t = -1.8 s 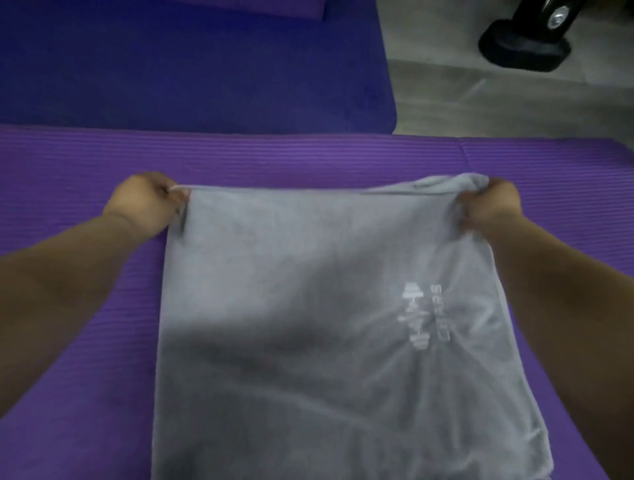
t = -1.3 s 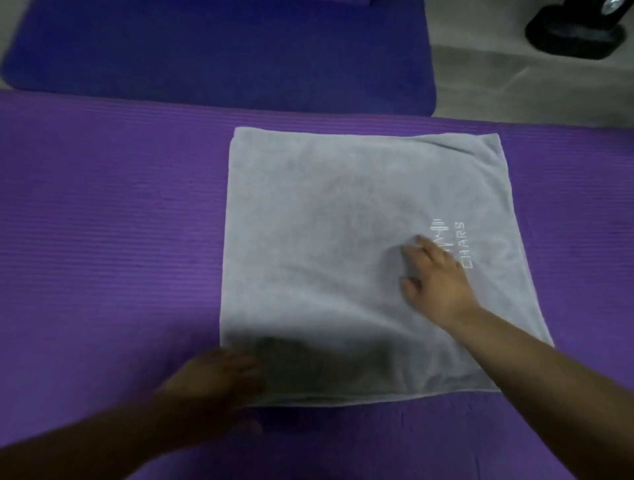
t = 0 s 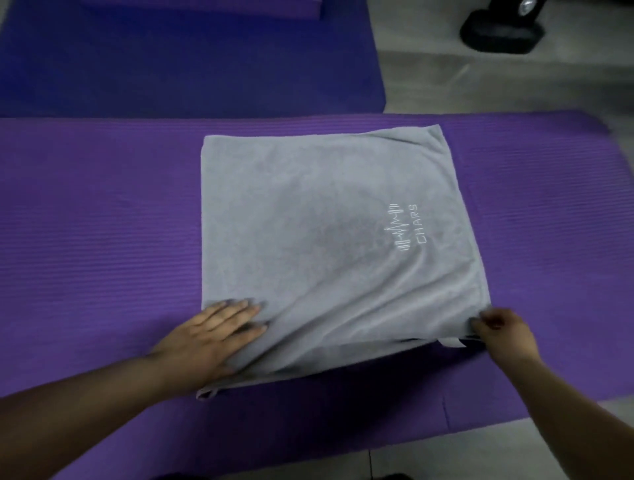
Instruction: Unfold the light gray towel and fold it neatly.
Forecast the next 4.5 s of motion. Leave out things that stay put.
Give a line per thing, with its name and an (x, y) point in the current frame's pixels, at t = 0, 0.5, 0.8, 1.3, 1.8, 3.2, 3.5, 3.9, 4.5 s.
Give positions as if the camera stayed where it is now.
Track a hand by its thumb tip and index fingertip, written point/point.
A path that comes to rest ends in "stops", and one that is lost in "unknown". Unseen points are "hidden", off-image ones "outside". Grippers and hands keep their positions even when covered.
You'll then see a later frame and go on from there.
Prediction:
light gray towel: (337, 242) (333, 251) (328, 258) (306, 219) (296, 235) (283, 255) (281, 249) stops
left hand: (235, 370)/(267, 315) (239, 400)/(252, 319) (273, 373)/(267, 313) (474, 237)/(437, 197) (276, 241)/(281, 197) (225, 264)/(200, 215) (223, 374)/(230, 353) (215, 353)/(234, 347) (213, 376)/(226, 363)
right hand: (472, 326)/(478, 321) (498, 328)/(504, 327) (476, 317)/(482, 316) (441, 295)/(439, 287) (291, 292)/(277, 281) (219, 386)/(216, 351) (304, 368)/(306, 343) (301, 344)/(309, 342) (299, 354)/(303, 345)

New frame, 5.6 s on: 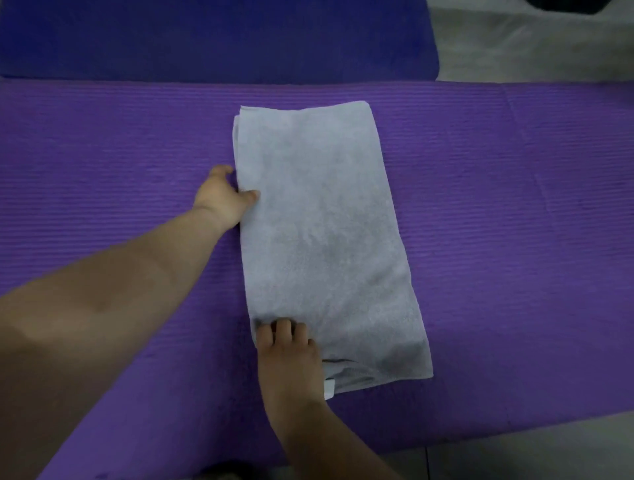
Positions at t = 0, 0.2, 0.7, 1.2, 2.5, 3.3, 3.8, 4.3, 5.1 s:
light gray towel: (322, 242) (324, 239) (365, 245) (365, 245) (366, 269) (363, 264) (382, 234) (385, 221) (377, 221)
left hand: (257, 187)/(228, 166) (260, 187)/(237, 161) (384, 152)/(374, 123) (372, 259)/(363, 234) (351, 342)/(354, 289) (285, 354)/(324, 322) (353, 288)/(349, 271) (370, 220)/(373, 204) (306, 296)/(353, 241)
right hand: (253, 401)/(262, 359) (274, 345)/(271, 306) (392, 316)/(403, 313) (414, 321)/(426, 308) (410, 192)/(400, 198) (357, 392)/(345, 382) (396, 276)/(407, 289) (408, 236)/(407, 246) (379, 300)/(375, 246)

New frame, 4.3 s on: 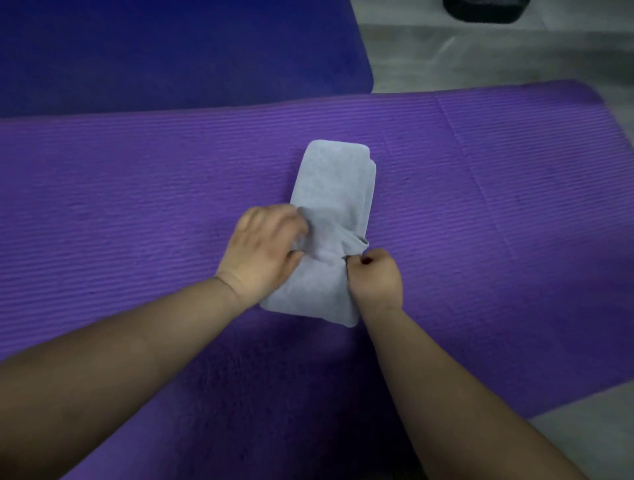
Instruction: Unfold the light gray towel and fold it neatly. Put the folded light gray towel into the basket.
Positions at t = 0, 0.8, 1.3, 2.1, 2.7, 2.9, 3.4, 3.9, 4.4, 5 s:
light gray towel: (325, 238) (317, 238) (279, 297) (306, 269) hidden hidden hidden hidden hidden hidden
left hand: (306, 240)/(308, 222) (250, 326)/(296, 261) (265, 347)/(261, 270) (304, 228)/(300, 240) unknown
right hand: (353, 250)/(354, 259) (326, 320)/(321, 263) (317, 287)/(308, 291) (344, 242)/(331, 254) unknown

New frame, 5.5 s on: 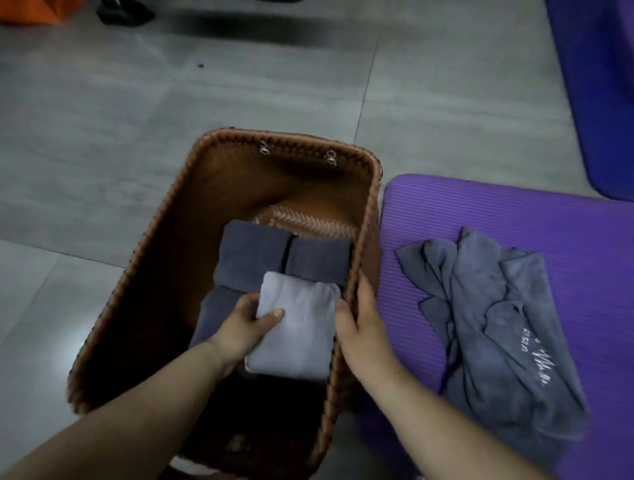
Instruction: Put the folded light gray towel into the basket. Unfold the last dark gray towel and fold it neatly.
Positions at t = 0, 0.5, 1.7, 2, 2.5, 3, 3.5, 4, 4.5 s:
light gray towel: (295, 327) (304, 346) (312, 362) stops
dark gray towel with white logo: (500, 336) (500, 336) (487, 337) (483, 331) (489, 338) outside hidden hidden hidden
left hand: (282, 308)/(271, 297) (295, 322)/(291, 312) (419, 316)/(412, 310) (412, 326)/(395, 327) (415, 326)/(400, 325) outside unknown
right hand: (332, 290)/(347, 251) (333, 289)/(344, 248) (516, 352)/(517, 340) (491, 345)/(501, 331) (534, 327)/(524, 342) outside unknown

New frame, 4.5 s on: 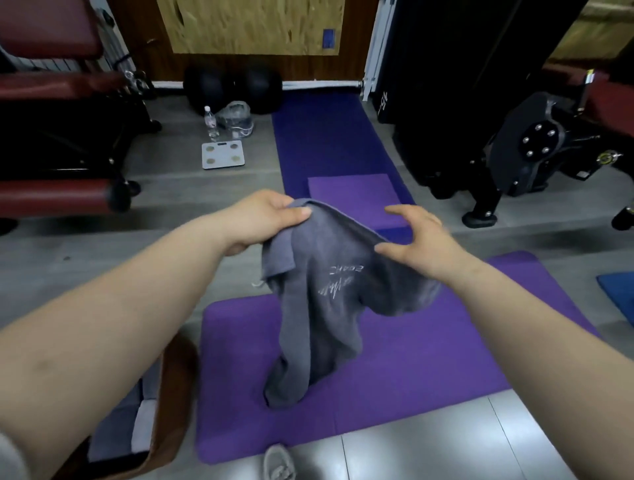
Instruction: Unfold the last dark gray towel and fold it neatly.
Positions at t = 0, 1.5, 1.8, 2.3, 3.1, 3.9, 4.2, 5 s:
dark gray towel with white logo: (327, 282) (455, 273) (435, 290) (493, 288) (385, 333) (379, 338) (384, 338) (375, 331)
left hand: (310, 211)/(304, 228) (385, 303)/(384, 303) (358, 309)/(350, 305) (394, 297)/(399, 304) (383, 337)/(377, 320) (377, 366)/(373, 351) (405, 371)/(407, 355) (316, 381)/(308, 378)
right hand: (372, 251)/(377, 214) (517, 191)/(492, 189) (505, 208)/(493, 206) (550, 237)/(548, 241) (448, 339)/(447, 337) (438, 347)/(443, 345) (476, 337)/(482, 335) (350, 364)/(340, 352)

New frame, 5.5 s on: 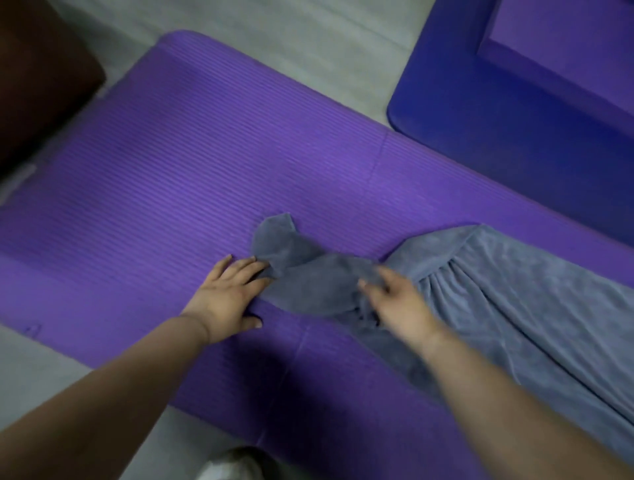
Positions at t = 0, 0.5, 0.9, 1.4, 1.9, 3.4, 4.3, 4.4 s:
dark gray towel with white logo: (461, 312) (414, 308) (369, 293) (406, 294) (403, 292) (403, 292) (433, 269) (462, 272)
left hand: (247, 357)/(258, 300) (241, 247)/(245, 269) (207, 230)/(203, 204) (295, 155)/(298, 130) (246, 189)/(232, 164) (192, 302)/(171, 300) (280, 342)/(308, 320) (328, 345)/(360, 312)
right hand: (358, 278)/(346, 279) (373, 128)/(380, 154) (362, 196)/(373, 161) (366, 280)/(376, 276) (364, 255)/(381, 225) (311, 352)/(307, 349) (310, 211)/(296, 201) (349, 211)/(330, 196)

